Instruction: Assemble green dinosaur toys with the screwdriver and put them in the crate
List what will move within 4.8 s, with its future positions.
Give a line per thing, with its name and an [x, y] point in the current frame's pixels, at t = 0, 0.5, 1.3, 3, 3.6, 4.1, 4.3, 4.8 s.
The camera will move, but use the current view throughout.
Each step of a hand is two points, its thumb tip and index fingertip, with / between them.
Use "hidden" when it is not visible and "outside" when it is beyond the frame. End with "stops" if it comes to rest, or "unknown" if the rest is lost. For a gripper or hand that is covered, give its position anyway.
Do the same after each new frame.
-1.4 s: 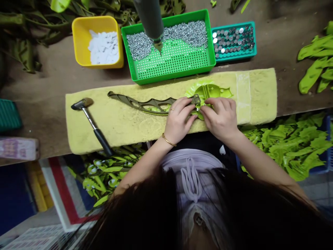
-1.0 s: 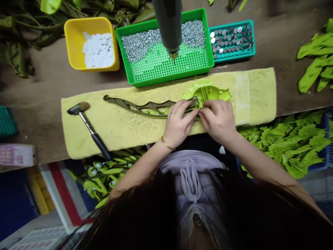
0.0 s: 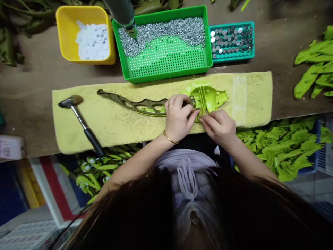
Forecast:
green dinosaur shell with blue eye and long horn: hidden hidden hidden hidden [198, 71] [181, 100] stops
olive lattice wing piece: [146, 106] [145, 106] [137, 104] [137, 104] [137, 104] [137, 104] [137, 104] [118, 94]
left hand: [199, 111]/[193, 114] [200, 109]/[192, 115] [184, 117]/[187, 109] unknown
right hand: [202, 121]/[202, 118] [202, 121]/[200, 118] outside [207, 117]/[217, 47] [222, 93]/[224, 52] [203, 107]/[196, 83] [203, 108]/[195, 84] [215, 92]/[210, 89]

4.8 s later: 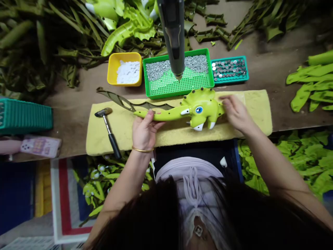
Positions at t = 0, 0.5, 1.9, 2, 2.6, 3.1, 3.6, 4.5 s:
green dinosaur shell with blue eye and long horn: [189, 111] [189, 112] [204, 104] [207, 101] [190, 105] [195, 108] [202, 109] [196, 102]
olive lattice wing piece: [143, 106] [134, 122] [129, 129] [127, 126] [142, 113] [148, 114] [152, 116] [136, 110]
olive lattice wing piece with handle: hidden hidden hidden hidden hidden [274, 42] outside outside
left hand: [155, 106]/[155, 111] [181, 122]/[183, 114] [166, 120]/[168, 111] [167, 118]/[170, 110] [185, 113]/[189, 96] [206, 112]/[198, 98] [210, 117]/[202, 103] [202, 113]/[199, 99]
right hand: [217, 105]/[213, 103] [216, 110]/[213, 106] [170, 117]/[168, 113] [169, 116]/[169, 114] [261, 40]/[282, 20] [283, 42]/[281, 47] outside outside

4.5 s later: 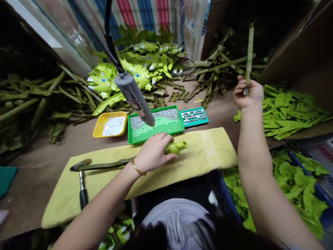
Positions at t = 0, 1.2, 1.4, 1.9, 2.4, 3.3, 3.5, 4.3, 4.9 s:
green dinosaur shell with blue eye and long horn: [168, 148] [168, 141] [168, 141] [168, 141] [169, 139] [165, 152] [165, 147] [161, 145] [160, 151]
olive lattice wing piece: [116, 164] hidden hidden hidden [128, 154] [125, 163] [119, 162] [108, 160] [95, 169]
olive lattice wing piece with handle: [250, 59] [256, 104] [253, 113] [328, 134] [270, 106] [232, 134] [226, 117] [210, 107] [203, 103]
short olive handle cover: hidden hidden hidden hidden hidden hidden hidden [199, 92] [189, 131]
left hand: [176, 155]/[172, 144] [242, 90]/[242, 92] [241, 95]/[244, 97] [233, 85]/[236, 89] [178, 130]/[171, 125] [181, 159]/[172, 144] [178, 156]/[172, 139] [170, 153]/[170, 142] [181, 145]/[178, 133]
right hand: [244, 80]/[237, 83] [249, 134]/[246, 129] [245, 138]/[245, 133] [278, 143]/[283, 136] [233, 130]/[231, 128] [187, 153]/[189, 143] [180, 151]/[184, 144] [202, 95]/[203, 89] [183, 137]/[188, 125]

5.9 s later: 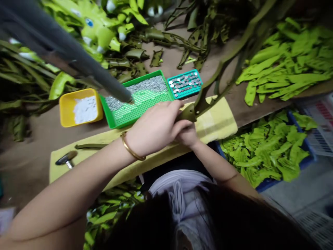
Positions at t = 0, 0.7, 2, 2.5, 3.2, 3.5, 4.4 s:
green dinosaur shell with blue eye and long horn: [158, 131] [164, 131] [167, 129] [173, 135] [150, 138] [153, 142] [149, 144]
olive lattice wing piece: [99, 146] hidden [120, 152] [124, 145] [110, 148] [106, 151] [111, 148]
olive lattice wing piece with handle: [226, 69] [215, 77] [215, 74] [210, 78] [195, 105] [201, 97] [203, 102]
short olive handle cover: [187, 114] [189, 111] [192, 114] [188, 117] [173, 132] [176, 131] [173, 136]
lime green curved cover piece: hidden [248, 93] [206, 100] [204, 99] [192, 114] hidden hidden
lime green curved cover piece: hidden hidden hidden hidden [248, 74] [199, 113] [190, 124]
lime green curved cover piece: hidden hidden hidden hidden [264, 55] [222, 70] [222, 70]
left hand: [187, 125]/[181, 115] [195, 114]/[187, 115] [191, 117]/[190, 98] [198, 116]/[193, 113] [188, 125]/[183, 126] [191, 118]/[185, 122] [192, 129]/[187, 129]
right hand: [164, 126]/[168, 126] [250, 101]/[255, 92] [195, 112]/[193, 110] [230, 91]/[227, 92] [266, 66]/[274, 51] [211, 104]/[209, 98] [190, 130]/[184, 120]

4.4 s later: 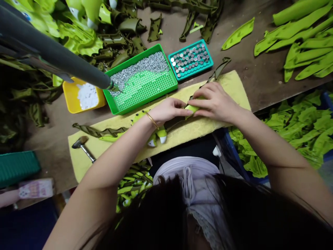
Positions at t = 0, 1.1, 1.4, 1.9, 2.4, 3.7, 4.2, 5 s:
green dinosaur shell with blue eye and long horn: [145, 128] [149, 137] [140, 126] [150, 137] [125, 135] [110, 134] [108, 134] [111, 134]
olive lattice wing piece: [108, 132] [109, 134] [109, 138] [113, 135] [90, 138] [46, 136] [51, 136] [44, 135]
olive lattice wing piece with handle: [209, 80] [213, 78] [215, 81] [207, 73] [180, 105] [164, 103] [163, 104] [161, 105]
short olive handle cover: [174, 122] hidden hidden hidden hidden [154, 121] stops
lime green curved cover piece: [193, 108] [193, 109] [194, 104] [196, 96] [185, 109] [164, 112] stops
grey hanging electric screwdriver: [49, 54] [49, 54] [49, 54] [49, 54] [49, 54] outside [183, 74] [155, 2]
left hand: [195, 114]/[189, 114] [198, 116]/[189, 107] [216, 104]/[200, 103] [191, 107]/[180, 112] [182, 114]/[177, 113] [154, 126]/[148, 119] [154, 125]/[149, 117] [154, 125]/[149, 116]
right hand: [193, 115]/[186, 104] [204, 93]/[211, 105] [209, 95]/[212, 109] [176, 114]/[181, 120] [163, 92]/[173, 103] [110, 10]/outside [159, 90]/[156, 75] [125, 33]/[130, 24]

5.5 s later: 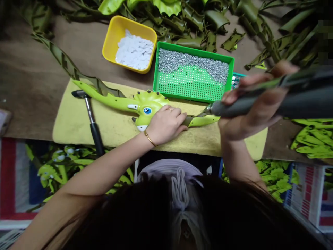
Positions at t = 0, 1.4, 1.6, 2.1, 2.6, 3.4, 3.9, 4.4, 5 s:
green dinosaur shell with blue eye and long horn: [139, 109] [140, 109] [140, 110] [140, 109] [138, 108] [146, 110] [149, 113] stops
olive lattice wing piece: [81, 78] [79, 74] [81, 77] [77, 77] [76, 76] [83, 83] [83, 86] [80, 78] [83, 81]
olive lattice wing piece with handle: [200, 115] [203, 115] [189, 121] [189, 122] [193, 117] hidden hidden [194, 121] [192, 124]
short olive handle cover: [187, 121] [189, 120] [188, 121] [188, 121] [178, 120] [179, 122] [183, 126] [187, 122] [187, 124]
lime green curved cover piece: [204, 121] [203, 120] [200, 123] [198, 123] [196, 122] hidden hidden [199, 124] hidden
grey hanging electric screwdriver: [281, 97] [270, 45] [268, 89] [262, 95] [249, 28] [257, 99] [244, 96] [250, 25] [235, 78]
left hand: [187, 126]/[184, 116] [187, 127]/[185, 116] [187, 127]/[184, 116] [187, 127]/[183, 118] [136, 120]/[130, 117] [154, 122]/[144, 122] [154, 124]/[145, 124] [155, 124]/[147, 125] [156, 123]/[149, 123]
right hand: [272, 89]/[279, 64] [260, 36]/[257, 6] [245, 92]/[249, 61] [217, 101]/[223, 76] [200, 41]/[202, 27] [201, 123]/[207, 87] [185, 123]/[188, 93] [202, 38]/[203, 29] [196, 80]/[193, 51]

